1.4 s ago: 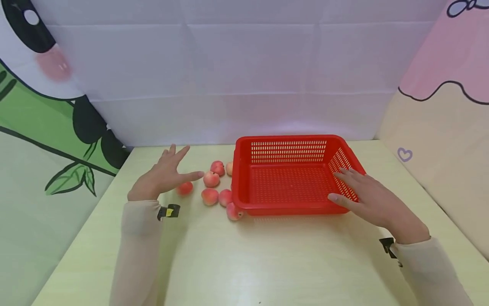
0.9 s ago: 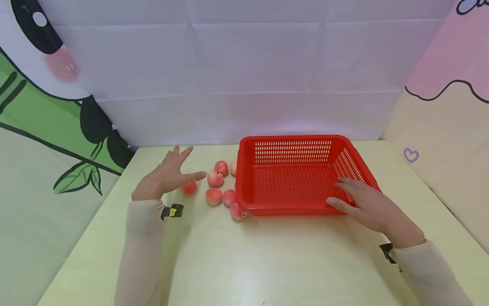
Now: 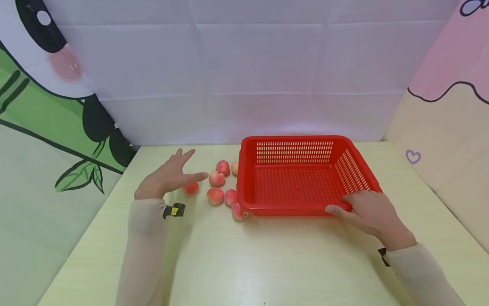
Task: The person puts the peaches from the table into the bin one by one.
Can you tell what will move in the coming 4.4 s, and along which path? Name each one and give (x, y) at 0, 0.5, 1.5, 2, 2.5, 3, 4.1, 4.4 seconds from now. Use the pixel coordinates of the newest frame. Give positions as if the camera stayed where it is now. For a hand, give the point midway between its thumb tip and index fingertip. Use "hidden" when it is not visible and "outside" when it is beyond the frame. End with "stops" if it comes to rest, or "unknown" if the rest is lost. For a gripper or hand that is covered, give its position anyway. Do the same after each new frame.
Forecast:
left hand: (195, 163) (195, 166) (197, 176) (198, 186) (197, 187) (196, 185) (189, 179) (190, 176)

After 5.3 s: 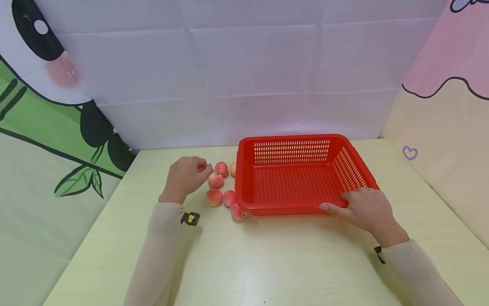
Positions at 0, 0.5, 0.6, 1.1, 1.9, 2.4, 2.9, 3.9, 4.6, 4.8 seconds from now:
small red-pink peach: (200, 169) (209, 166) (212, 166) (220, 162) (233, 148) (248, 142) (264, 140) (274, 150) (276, 157) (274, 159)
left hand: (200, 171) (212, 167) (214, 167) (221, 161) (235, 147) (249, 142) (263, 144) (271, 153) (273, 160) (271, 161)

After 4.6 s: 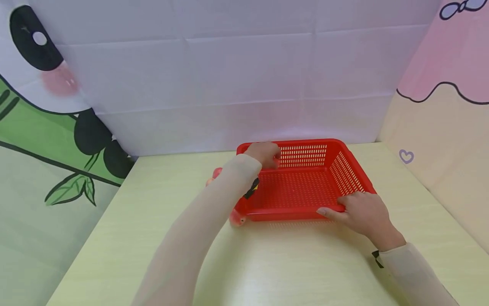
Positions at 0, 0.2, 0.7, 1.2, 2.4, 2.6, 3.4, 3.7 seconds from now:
small red-pink peach: (274, 162) (272, 164) (269, 170) (268, 174) (265, 174) stops
left hand: (271, 165) (269, 166) (266, 172) (267, 175) (259, 176) (259, 176) (263, 167) (265, 149)

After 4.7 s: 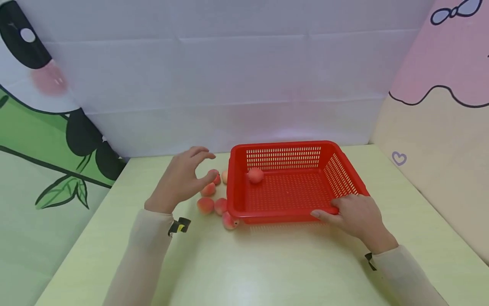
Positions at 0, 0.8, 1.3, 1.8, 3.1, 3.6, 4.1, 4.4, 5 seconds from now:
small pink-orange peach: (206, 205) (206, 205) (206, 205) (208, 205) (209, 205) (206, 200) (201, 192) (202, 191) (202, 188)
left hand: (209, 166) (208, 200) (208, 204) (209, 207) (208, 207) (207, 203) (202, 194) (201, 193) (200, 190)

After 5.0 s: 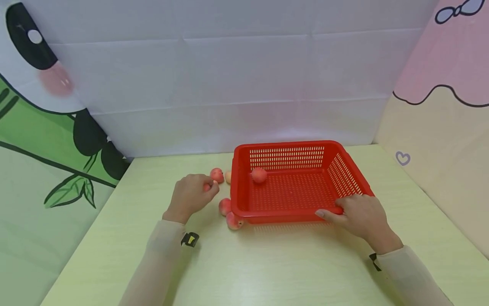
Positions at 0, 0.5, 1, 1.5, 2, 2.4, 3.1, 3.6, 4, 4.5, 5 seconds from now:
small pink-orange peach: (206, 187) (205, 184) (203, 170) (225, 145) (247, 139) (262, 141) (280, 145) (285, 150) (285, 153) (283, 160) (284, 166)
left hand: (204, 189) (202, 187) (204, 171) (224, 148) (242, 142) (259, 146) (277, 148) (280, 154) (280, 154) (278, 160) (280, 167)

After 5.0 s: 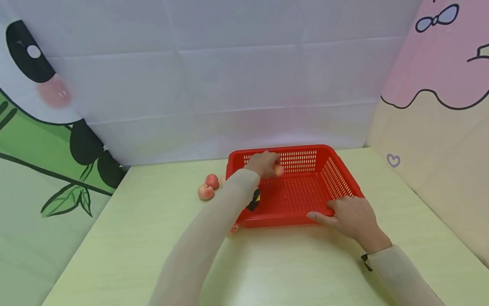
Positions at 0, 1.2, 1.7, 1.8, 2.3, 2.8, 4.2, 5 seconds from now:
small pink-orange peach: (277, 170) (273, 176) (274, 177) (274, 177) (278, 176) (277, 183) stops
left hand: (273, 171) (269, 177) (270, 177) (270, 178) (270, 177) (272, 178) (227, 144) (204, 175)

